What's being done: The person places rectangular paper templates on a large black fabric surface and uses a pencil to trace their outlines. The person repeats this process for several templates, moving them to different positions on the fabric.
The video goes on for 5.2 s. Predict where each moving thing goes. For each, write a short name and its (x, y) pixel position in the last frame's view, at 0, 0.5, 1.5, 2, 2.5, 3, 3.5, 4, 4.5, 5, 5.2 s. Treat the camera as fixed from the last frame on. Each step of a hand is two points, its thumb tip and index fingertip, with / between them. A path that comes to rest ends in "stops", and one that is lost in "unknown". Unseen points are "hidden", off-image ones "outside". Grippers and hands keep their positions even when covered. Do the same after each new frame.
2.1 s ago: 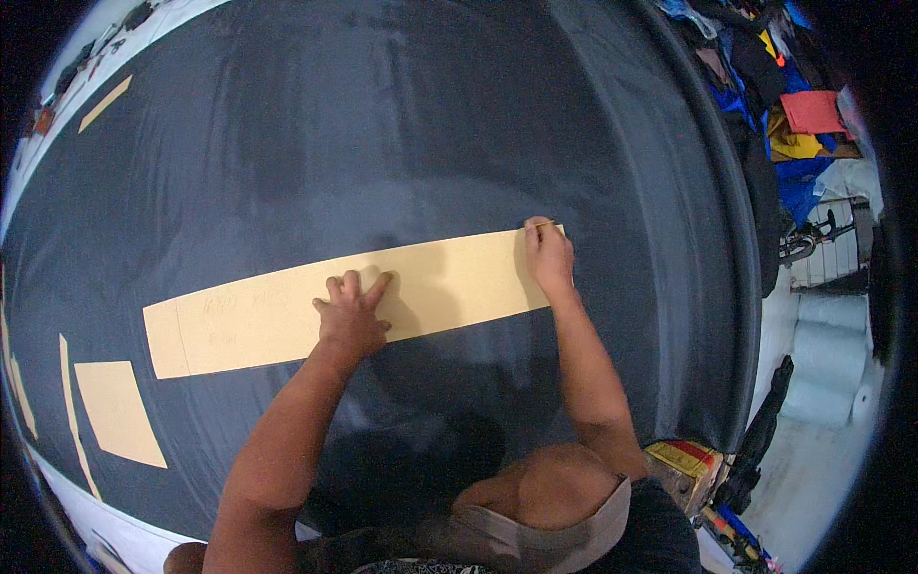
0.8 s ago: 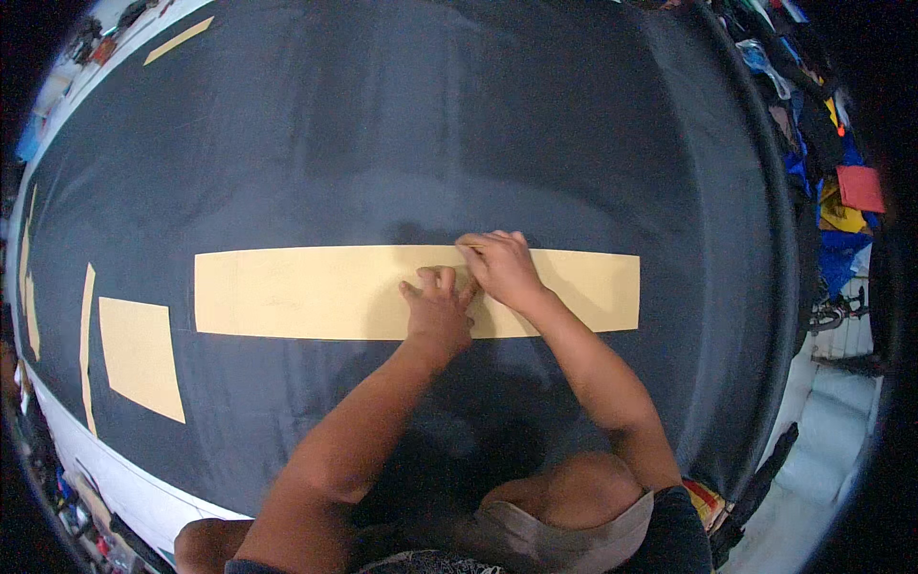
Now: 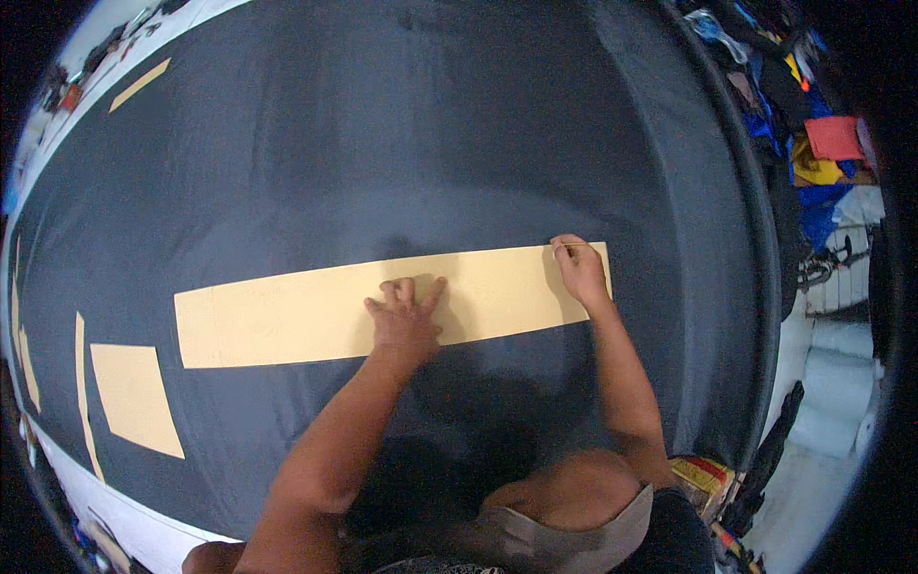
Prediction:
long tan paper template: (394, 304) (394, 304) (394, 304) (394, 304) (394, 304) (394, 304) (360, 320) (354, 309) (349, 308) (353, 315) (353, 315)
yellow pencil: (567, 250) hidden hidden (557, 393) (432, 282) (465, 301) (403, 303) hidden hidden hidden hidden
left hand: (439, 331)/(440, 281) (443, 324)/(435, 270) (311, 515)/(300, 519) (297, 491)/(287, 494) (103, 439)/(92, 431) (202, 389)/(184, 376) (249, 343)/(218, 320) (258, 328)/(229, 307) (258, 329)/(228, 309) (255, 333)/(226, 310) (250, 335)/(218, 316)
right hand: (557, 244)/(555, 244) (507, 359)/(496, 347) (614, 326)/(621, 318) (551, 431)/(558, 384) (431, 294)/(437, 273) (466, 297)/(476, 287) (387, 315)/(405, 291) (405, 324)/(424, 294) (408, 323)/(425, 294) (403, 329)/(420, 301) (393, 333)/(414, 303)

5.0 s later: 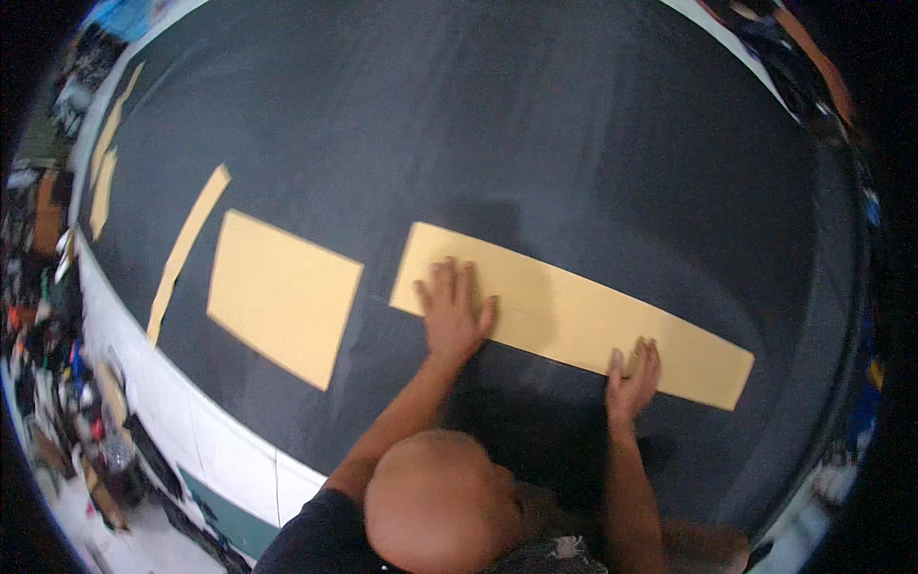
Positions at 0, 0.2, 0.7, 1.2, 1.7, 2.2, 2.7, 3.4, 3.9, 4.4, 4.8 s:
yellow pencil: hidden hidden hidden hidden hidden hidden hidden hidden (641, 319) (465, 233) (435, 223)
left hand: (490, 299)/(465, 263) (481, 298)/(449, 262) (473, 298)/(443, 261) (470, 298)/(443, 262) (473, 300)/(443, 263) (478, 301)/(449, 263) (490, 299)/(458, 261) (495, 298)/(463, 261) (483, 289)/(444, 244) (476, 284)/(446, 236) (483, 285)/(450, 238)
right hand: (617, 354)/(641, 339) (608, 353)/(633, 337) (600, 356)/(625, 340) (597, 357)/(622, 343) (598, 357)/(624, 343) (600, 358)/(627, 343) (608, 356)/(633, 340) (613, 354)/(637, 338) (622, 320)/(632, 314) (455, 233)/(451, 229) (432, 224)/(429, 219)

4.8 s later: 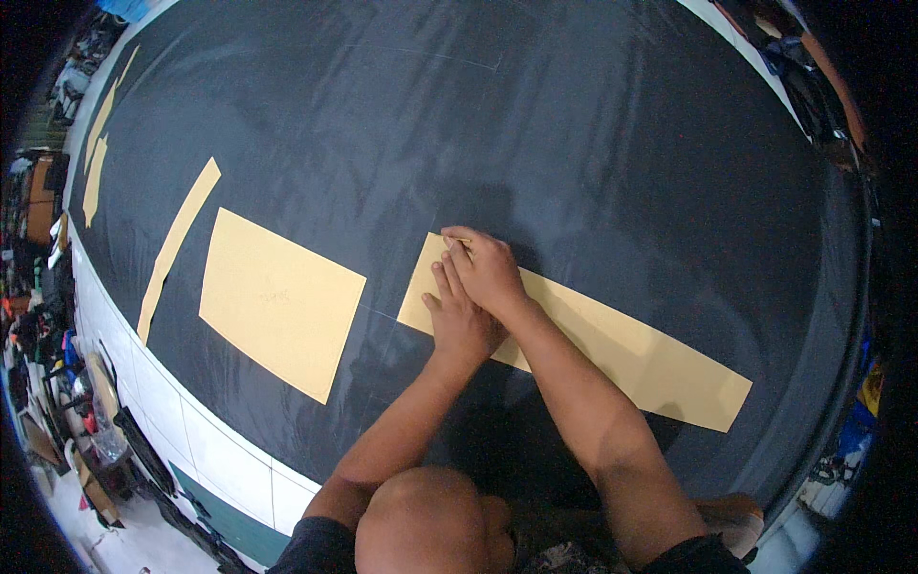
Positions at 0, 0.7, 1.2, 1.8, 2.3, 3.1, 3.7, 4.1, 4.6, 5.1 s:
yellow pencil: (455, 238) (449, 233) (536, 271) (602, 320) (657, 345) (627, 326) (707, 305) (703, 529) (640, 519) (692, 447)
left hand: (500, 306)/(468, 253) (504, 311)/(471, 258) (510, 318)/(469, 261) (506, 316)/(461, 261) (500, 316)/(458, 259) (493, 311)/(453, 255) (501, 317)/(507, 280) (458, 184)/(482, 164) (474, 267)/(501, 242) (555, 280)/(575, 254)
right hand: (452, 240)/(448, 232) (445, 234)/(441, 226) (532, 273)/(531, 264) (596, 308)/(596, 298) (654, 333)/(650, 331) (610, 341)/(623, 324) (682, 328)/(689, 314) (695, 521)/(693, 525) (637, 509)/(636, 513) (685, 439)/(684, 443)

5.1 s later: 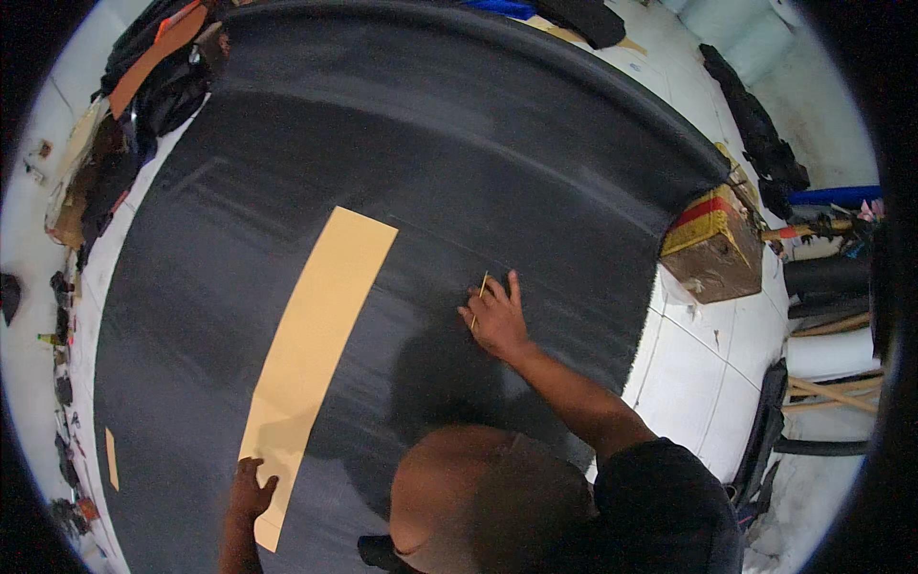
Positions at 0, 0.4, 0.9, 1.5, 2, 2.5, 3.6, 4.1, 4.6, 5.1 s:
yellow pencil: (480, 294) (375, 287) (372, 263) (380, 264) (388, 254) hidden (387, 258) (382, 260) (384, 258) (390, 248)
left hand: (274, 482)/(259, 462) (306, 471)/(285, 442) (304, 406)/(283, 402) unknown
right hand: (461, 315)/(472, 308) (370, 311)/(368, 291) (361, 287)/(359, 267) (365, 282)/(368, 262) (374, 271)/(372, 251) unknown

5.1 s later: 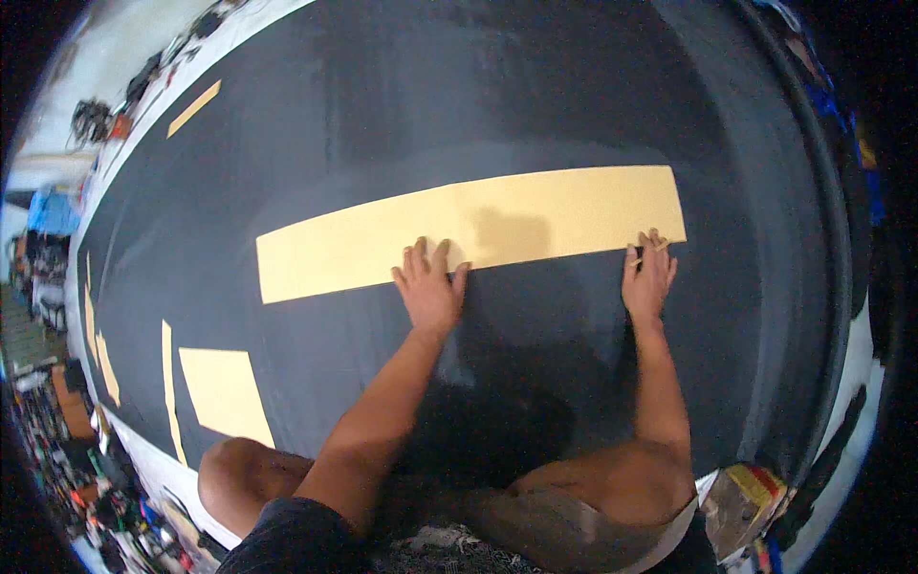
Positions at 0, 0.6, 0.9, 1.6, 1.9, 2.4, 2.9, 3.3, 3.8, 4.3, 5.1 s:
yellow pencil: (653, 251) (655, 246) (657, 253) (559, 192) (467, 185) (505, 184) (545, 185) (565, 185) (605, 182) (614, 181) (663, 175)
left hand: (465, 267)/(444, 242) (478, 267)/(449, 222) (480, 266)/(451, 215) (474, 251)/(469, 214) (471, 259)/(467, 215) (475, 262)/(480, 206) (478, 255)/(488, 210) (485, 267)/(512, 211) (514, 261)/(520, 215) (602, 248)/(602, 216) (609, 253)/(621, 207)
right hand: (631, 250)/(643, 234) (642, 248)/(652, 235) (644, 249)/(654, 235) (558, 188)/(555, 182) (461, 181)/(462, 179) (495, 182)/(497, 177) (532, 178)/(533, 176) (554, 175)/(556, 174) (597, 172)/(595, 169) (608, 171)/(604, 169) (658, 170)/(654, 172)

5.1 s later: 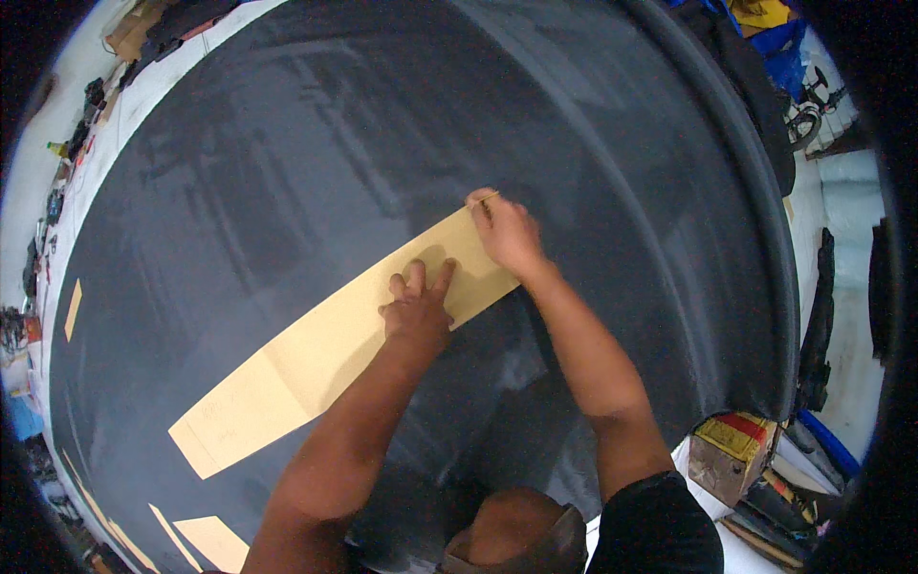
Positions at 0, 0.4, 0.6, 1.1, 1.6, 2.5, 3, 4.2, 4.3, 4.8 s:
yellow pencil: (485, 202) (498, 191) (498, 191) (520, 248) hidden hidden hidden (298, 567) (283, 555) (302, 456)
left hand: (451, 325)/(448, 265) (445, 307)/(466, 252) (447, 309)/(480, 242) (450, 309)/(493, 248) (443, 312)/(492, 245) (201, 387)/(190, 363) (319, 563)/(322, 573) outside outside (188, 531)/(180, 526)
right hand: (473, 203)/(474, 201) (493, 190)/(492, 189) (494, 192)/(493, 189) (521, 254)/(519, 244) (523, 259)/(521, 249) (637, 425)/(635, 408) (727, 348)/(734, 330) outside/(285, 542) (297, 562)/(273, 532) (316, 465)/(323, 441)

